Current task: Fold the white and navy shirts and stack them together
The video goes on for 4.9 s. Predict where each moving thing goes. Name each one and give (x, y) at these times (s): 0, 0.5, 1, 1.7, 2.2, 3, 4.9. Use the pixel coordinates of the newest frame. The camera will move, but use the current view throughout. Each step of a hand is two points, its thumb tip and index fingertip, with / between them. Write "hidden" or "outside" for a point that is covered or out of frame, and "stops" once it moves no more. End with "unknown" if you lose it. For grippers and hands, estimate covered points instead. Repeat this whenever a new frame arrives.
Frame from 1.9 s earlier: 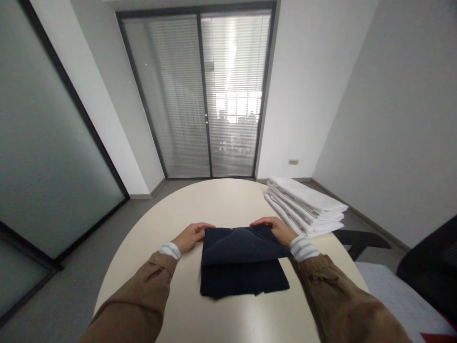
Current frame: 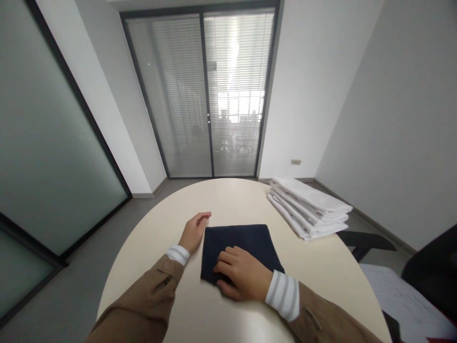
navy shirt: (241, 248) (241, 254) (244, 253) (242, 253) (243, 247) (240, 238) (300, 182)
left hand: (207, 219)/(212, 216) (236, 270)/(238, 234) unknown
right hand: (220, 283)/(217, 276) (241, 251)/(238, 230) (258, 225)/(259, 219) (260, 233)/(259, 228) (261, 223)/(257, 221) (260, 231)/(256, 221) (311, 190)/(300, 176)

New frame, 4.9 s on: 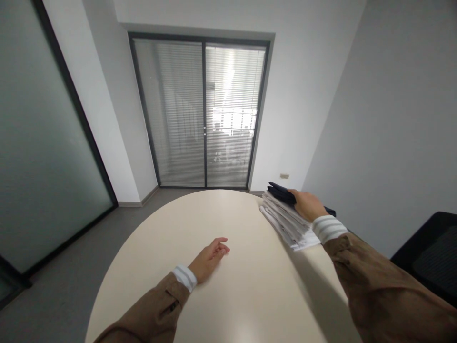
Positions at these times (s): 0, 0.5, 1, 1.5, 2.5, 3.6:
navy shirt: (289, 196) (303, 203) (303, 203) (303, 203) (303, 203) (251, 292)
right hand: (298, 203)/(289, 191) (283, 217)/(281, 201) (238, 247)/(238, 232) (240, 246)/(240, 232) (277, 216)/(275, 204) (265, 260)/(259, 266)

